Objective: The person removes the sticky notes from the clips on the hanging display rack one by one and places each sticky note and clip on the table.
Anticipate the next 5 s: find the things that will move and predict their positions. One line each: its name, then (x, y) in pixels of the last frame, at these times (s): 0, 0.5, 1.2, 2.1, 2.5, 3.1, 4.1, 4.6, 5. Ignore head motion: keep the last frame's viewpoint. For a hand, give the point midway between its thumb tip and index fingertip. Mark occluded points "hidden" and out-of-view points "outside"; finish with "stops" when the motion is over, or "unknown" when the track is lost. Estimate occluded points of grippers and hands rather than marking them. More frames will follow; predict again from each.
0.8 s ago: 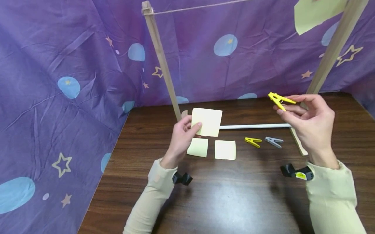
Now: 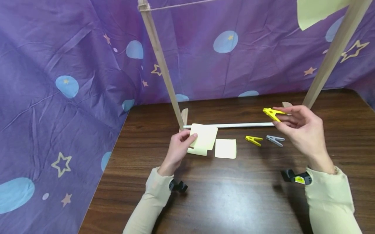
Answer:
pale yellow sticky note: (203, 136) (204, 145) (206, 157) (204, 165) (203, 166) (202, 168) stops
yellow plastic clip: (274, 114) (268, 118) (262, 126) (256, 134) (254, 140) (252, 145) (250, 150) stops
left hand: (202, 135) (203, 144) (203, 155) (202, 161) (199, 163) (198, 165) stops
right hand: (279, 118) (276, 121) (270, 127) (263, 136) (262, 141) (259, 146) (259, 150) stops

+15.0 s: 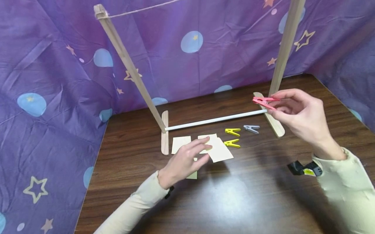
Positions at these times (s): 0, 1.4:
pale yellow sticky note: (217, 150) (218, 171)
red plastic clip: (266, 102) (252, 152)
left hand: (214, 150) (214, 168)
right hand: (275, 105) (259, 151)

